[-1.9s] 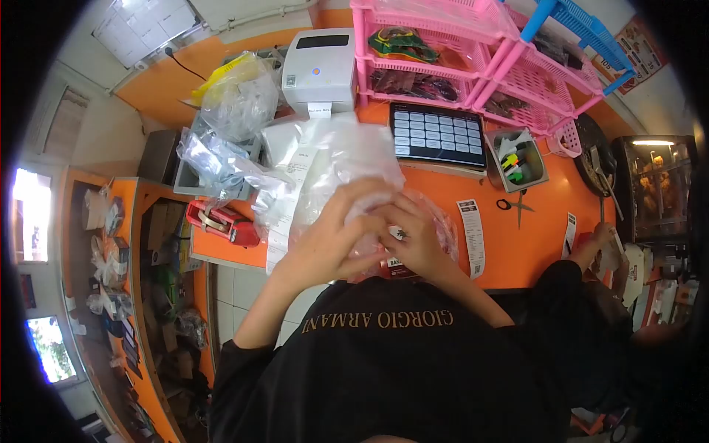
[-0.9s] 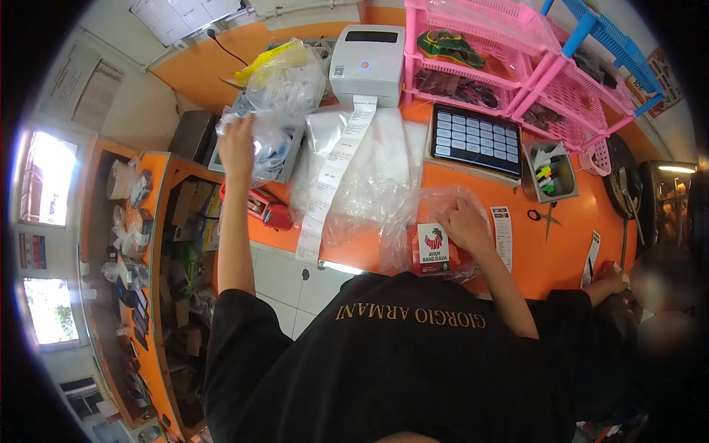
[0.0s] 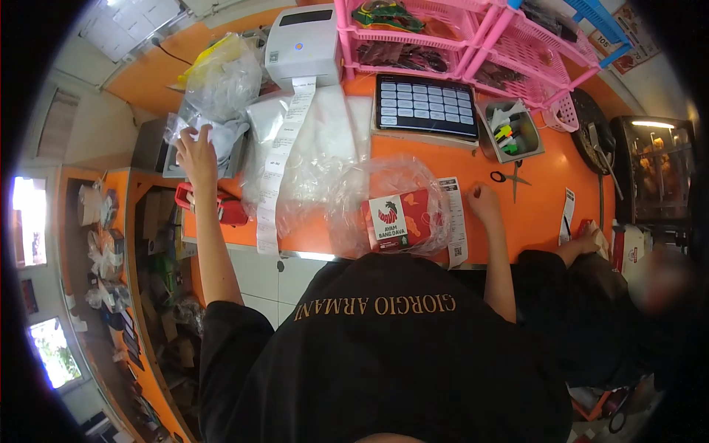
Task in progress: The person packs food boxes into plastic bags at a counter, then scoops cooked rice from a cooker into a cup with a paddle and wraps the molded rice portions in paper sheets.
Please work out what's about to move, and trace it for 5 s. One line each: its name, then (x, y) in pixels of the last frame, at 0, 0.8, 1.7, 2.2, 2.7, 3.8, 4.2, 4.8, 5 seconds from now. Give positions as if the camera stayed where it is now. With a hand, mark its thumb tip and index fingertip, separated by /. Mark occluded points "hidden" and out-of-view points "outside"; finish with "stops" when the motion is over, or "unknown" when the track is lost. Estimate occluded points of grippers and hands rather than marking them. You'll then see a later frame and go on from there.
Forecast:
red food box with white label: (398, 219) (398, 219) (398, 219) (405, 218) (402, 215) (410, 225) (413, 228) (427, 210) (424, 219)
clear plastic bag: (392, 205) (392, 205) (400, 214) (409, 199) (411, 199) (408, 244) (413, 220) (395, 211) (404, 193)
short white paper receipt: (454, 220) (461, 218) (437, 214) (414, 210) (406, 221) hidden hidden hidden hidden
small clear plastic packet: (211, 138) (250, 180) hidden hidden hidden hidden hidden hidden hidden
left hand: (210, 146)/(204, 126) (266, 173)/(250, 152) (316, 226)/(320, 216) (426, 226)/(438, 213) (397, 230)/(395, 206) (412, 283)/(420, 255) (403, 253)/(408, 218) (426, 221)/(423, 196) (430, 222)/(428, 200)
right hand: (463, 196)/(474, 196) (455, 196)/(466, 183) (373, 218)/(367, 212) (447, 215)/(461, 180) (471, 205)/(471, 190) (413, 235)/(407, 215) (422, 213)/(416, 209) (429, 232)/(436, 198) (412, 212)/(410, 193)

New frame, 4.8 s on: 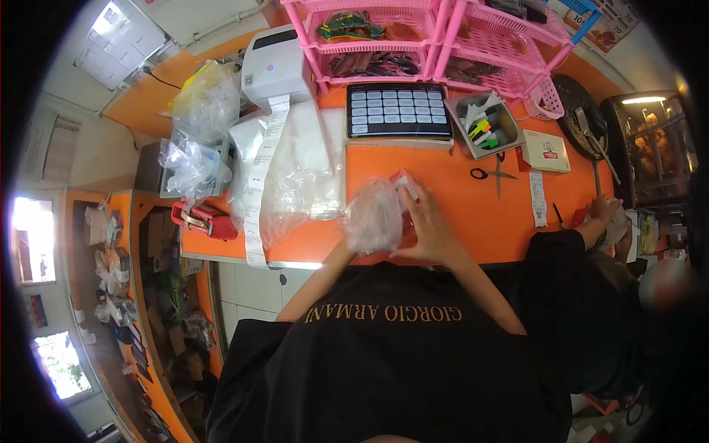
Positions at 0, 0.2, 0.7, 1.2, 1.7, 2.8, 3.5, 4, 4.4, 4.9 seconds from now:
red food box with white label: (397, 213) (397, 223) (413, 198) (438, 268) (419, 221) (397, 209) (399, 203) (402, 208) stops
clear plastic bag: (374, 217) (382, 198) (369, 165) (410, 221) (401, 191) (390, 199) (406, 225) (397, 190) (391, 188) (385, 188)
short white paper receipt: hidden hidden (376, 218) (418, 253) hidden hidden hidden hidden hidden hidden
small white tie strip: hidden hidden hidden hidden hidden (496, 101) (448, 160) (404, 211) (411, 206) (405, 204)
left hand: (401, 224)/(397, 200) (403, 225)/(401, 203) (384, 165)/(387, 159) (400, 197)/(411, 189) (391, 174)/(401, 152) (388, 197)/(398, 194) (397, 216)/(407, 209) (398, 207)/(394, 198) stops
right hand: (397, 234)/(400, 200) (380, 216)/(378, 197) (424, 237)/(435, 195) (414, 216)/(458, 188) (429, 216)/(399, 199) (497, 104)/(500, 103) (423, 215)/(428, 208) (399, 225)/(403, 215) (418, 210)/(416, 210) (405, 209)/(406, 206)

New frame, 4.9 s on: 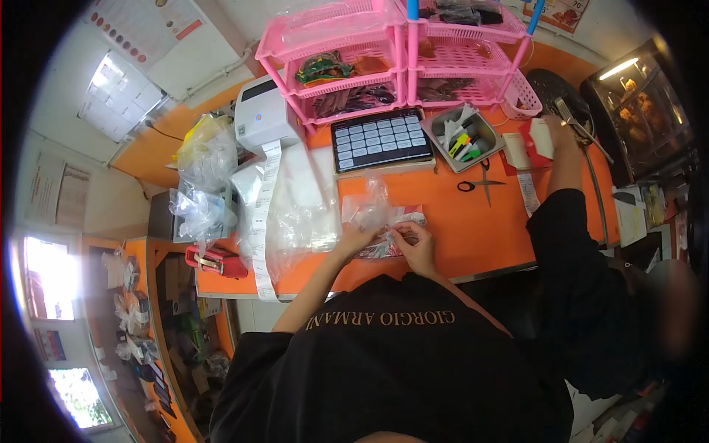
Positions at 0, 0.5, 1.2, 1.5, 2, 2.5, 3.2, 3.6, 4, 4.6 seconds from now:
red food box with white label: (387, 230) (387, 230) (387, 230) (387, 230) (387, 230) (387, 230) (365, 239) (366, 243) (364, 260) (199, 382)
clear plastic bag: (379, 215) (378, 217) (375, 219) (376, 218) (376, 219) (377, 227) (401, 236) (396, 235) (363, 244) (191, 370)
left hand: (385, 226)/(381, 219) (385, 232)/(382, 233) (385, 228)/(381, 229) (386, 230)/(381, 231) (385, 232)/(382, 227) (375, 231)/(381, 221) (394, 245)/(393, 233) (388, 244)/(385, 233) (364, 257)/(354, 244) (197, 373)/(183, 368)
right hand: (394, 231)/(395, 228) (396, 233)/(394, 231) (394, 235)/(392, 233) (394, 234)/(392, 233) (394, 231)/(393, 226) (396, 232)/(394, 227) (408, 237)/(404, 217) (400, 230)/(395, 219) (381, 245)/(371, 219) (194, 331)/(193, 328)

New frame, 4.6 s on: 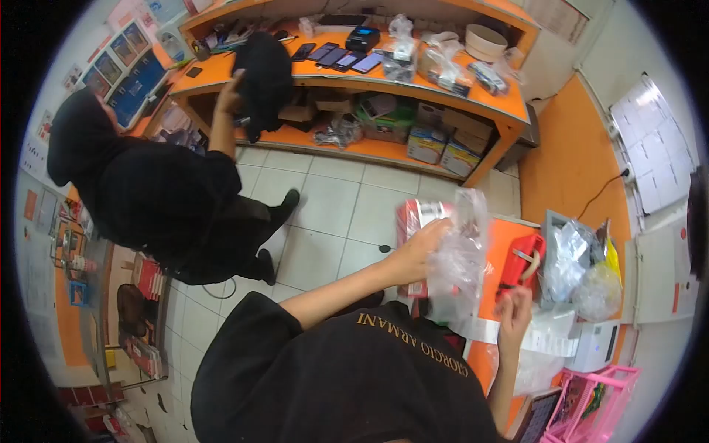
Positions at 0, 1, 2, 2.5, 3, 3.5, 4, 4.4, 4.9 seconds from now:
red food box with white label: (423, 244) (479, 98) hidden hidden hidden hidden hidden hidden hidden
clear plastic bag: (454, 255) (494, 78) hidden hidden hidden hidden hidden hidden hidden
clear plastic carrier bag: hidden hidden (544, 329) (524, 354) (528, 371) (535, 373) (533, 367) (528, 385) (516, 433)
left hand: (447, 264)/(458, 236) (387, 101)/(384, 95) (412, 227)/(417, 225) (452, 345)/(456, 339) (498, 382)/(518, 376) (499, 381)/(523, 372) (497, 375)/(520, 363) (513, 368)/(522, 355) outside/(550, 408)
right hand: (506, 296)/(508, 292) (487, 83)/(488, 81) (475, 285)/(475, 285) (524, 356)/(528, 357) (525, 355)/(527, 357) (534, 357)/(533, 356) (532, 359)/(532, 358) (509, 398)/(507, 398) (555, 405)/(546, 402)

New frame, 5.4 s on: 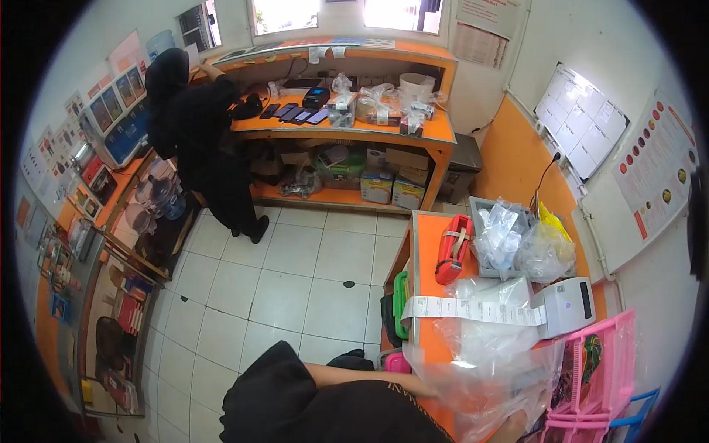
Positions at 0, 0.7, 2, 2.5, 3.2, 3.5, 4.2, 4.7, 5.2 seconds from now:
clear plastic carrier bag: (482, 382) (426, 333) outside outside outside outside outside outside outside
left hand: (458, 390)/(477, 374) (392, 331)/(394, 328) (366, 412)/(378, 405) (449, 434)/(466, 417) outside outside outside outside outside
right hand: (533, 360)/(527, 357) (472, 344)/(481, 336) outside outside outside outside outside outside outside

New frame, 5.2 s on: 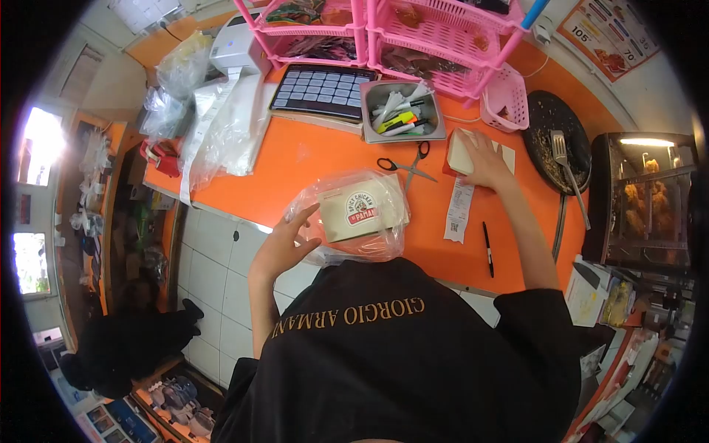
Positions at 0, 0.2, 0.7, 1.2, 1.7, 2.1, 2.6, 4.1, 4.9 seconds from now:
clear plastic carrier bag: (349, 218) (350, 214) (350, 194) (361, 205) (355, 189) (320, 156) (240, 163) (244, 159) (244, 159)
cream and red food box: (480, 159) (481, 158) (324, 249) (353, 208) (328, 208) (265, 177) (226, 155) stops
thin clear plastic packet: hidden hidden hidden hidden hidden hidden (149, 115) (181, 151) (158, 141)
left hand: (320, 245)/(317, 205) (325, 244)/(322, 207) (309, 231)/(301, 202) (309, 235)/(299, 194) (231, 191)/(224, 168) (207, 116)/(194, 106) (152, 128)/(151, 119) (129, 111)/(123, 111) (128, 109)/(127, 101)
right hand: (462, 179)/(461, 134) (472, 178)/(467, 129) (347, 277)/(312, 224) (353, 234)/(316, 201) (437, 154)/(435, 123) (355, 134)/(355, 96) (135, 165)/(140, 157) (187, 149)/(183, 140) (160, 138)/(158, 131)

